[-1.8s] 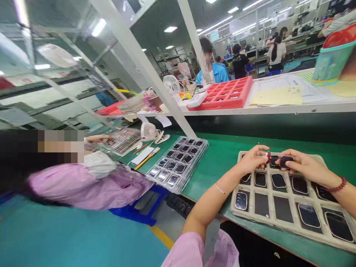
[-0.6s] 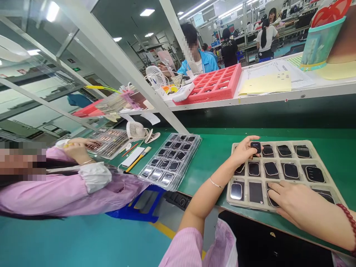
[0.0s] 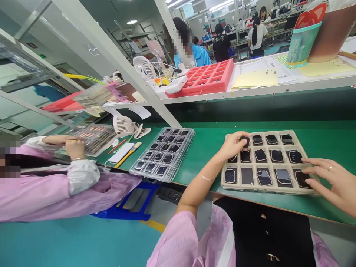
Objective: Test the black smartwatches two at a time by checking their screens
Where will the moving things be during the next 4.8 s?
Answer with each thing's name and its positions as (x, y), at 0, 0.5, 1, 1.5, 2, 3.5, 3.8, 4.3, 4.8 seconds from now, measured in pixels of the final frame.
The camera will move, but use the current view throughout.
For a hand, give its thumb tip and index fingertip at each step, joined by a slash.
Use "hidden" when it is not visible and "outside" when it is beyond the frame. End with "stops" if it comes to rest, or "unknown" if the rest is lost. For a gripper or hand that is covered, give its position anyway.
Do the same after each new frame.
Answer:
black smartwatch with silver rim: (244, 142) (245, 175) (243, 174) (240, 173) stops
black smartwatch with silver rim: (283, 177) (268, 177) (252, 177) (254, 135) (250, 131) (248, 139) stops
black smartwatch with silver rim: (303, 179) (303, 179) (291, 156) (279, 134) (265, 129) (265, 137) stops
left hand: (247, 144)/(251, 140) (282, 179)/(280, 174) (265, 187)/(262, 182) (255, 137)/(258, 129) (249, 130)/(251, 124) (252, 139)/(254, 133) stops

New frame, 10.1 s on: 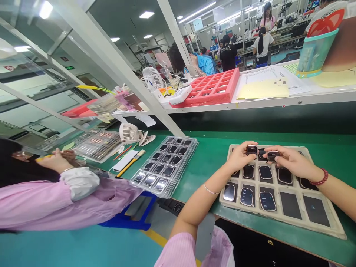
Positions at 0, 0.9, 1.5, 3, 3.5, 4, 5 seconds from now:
black smartwatch with silver rim: (273, 156) (274, 155) hidden (273, 151) (274, 154) (280, 148) (290, 205)
left hand: (256, 156)/(257, 146) (255, 153)/(257, 145) (261, 157)/(260, 142) (258, 154)/(259, 143) (258, 154)/(259, 141) (258, 154)/(259, 141) (250, 149)/(256, 139)

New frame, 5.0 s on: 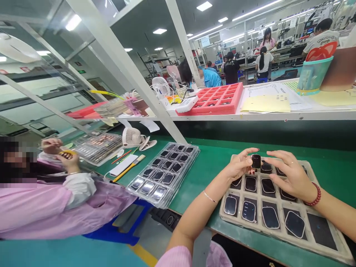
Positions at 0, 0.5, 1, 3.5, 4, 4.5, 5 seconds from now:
black smartwatch with silver rim: (249, 211) (249, 211) (249, 211) (170, 177) (168, 179) stops
black smartwatch with silver rim: (270, 217) (270, 217) (270, 217) (178, 166) stops
black smartwatch with silver rim: (256, 161) (262, 170) (321, 207) (191, 148) stops
black smartwatch with silver rim: (295, 224) (295, 224) (295, 224) (184, 156) stops
beige tray of smartwatches: (271, 194) (271, 194) (271, 194) (169, 164) (165, 166) stops
all-black smartwatch: hidden hidden hidden (241, 165) (240, 165) (240, 168) (247, 176)
all-black smartwatch: hidden hidden hidden (254, 166) (254, 166) (254, 168) (263, 175)
left hand: (254, 162)/(259, 151) (260, 170)/(264, 154) (264, 172)/(266, 158) (148, 192)/(142, 199) (238, 166)/(241, 161) (243, 172)/(243, 167) (252, 180)/(251, 176)
right hand: (269, 172)/(264, 161) (263, 176)/(260, 158) (320, 218)/(309, 195) unknown

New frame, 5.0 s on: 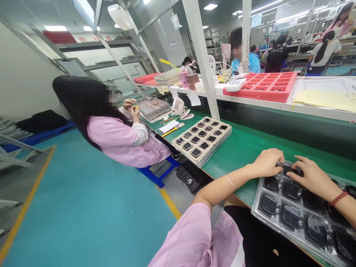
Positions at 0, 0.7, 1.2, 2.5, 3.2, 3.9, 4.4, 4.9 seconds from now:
all-black smartwatch: (279, 165) (294, 160) (293, 161) (292, 164) (294, 165) (291, 162) (291, 164) (291, 161)
all-black smartwatch: (293, 171) (313, 169) (306, 170) (312, 174) (313, 175) (311, 174) (312, 176) (311, 173)
left hand: (284, 169)/(284, 166) (299, 162)/(300, 155) (295, 166)/(300, 157) (296, 167)/(299, 163) (297, 167)/(301, 163) (291, 167)/(298, 160) (295, 159)/(299, 162) (295, 168)/(298, 155)
right hand: (288, 173)/(295, 173) (317, 167)/(307, 160) (312, 168)/(301, 160) (311, 169)/(301, 168) (312, 167)/(302, 170) (308, 174)/(301, 169) (313, 167)/(300, 168) (309, 171)/(302, 163)

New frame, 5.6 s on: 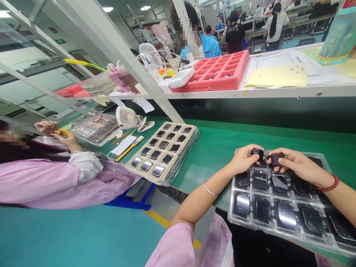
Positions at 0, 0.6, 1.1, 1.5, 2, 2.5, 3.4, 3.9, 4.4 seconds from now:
left hand: (262, 157)/(264, 151) (261, 157)/(264, 152) (261, 157)/(262, 149) (262, 158)/(264, 150) (262, 160)/(264, 147) (263, 159)/(265, 149) (259, 160)/(266, 147) (259, 156)/(264, 141) (260, 158)/(256, 139)
right hand: (273, 159)/(266, 156) (273, 159)/(266, 156) (272, 163)/(264, 153) (273, 159)/(265, 152) (273, 166)/(264, 153) (273, 164)/(265, 154) (274, 160)/(266, 149) (275, 158)/(266, 147) (280, 154)/(271, 146)

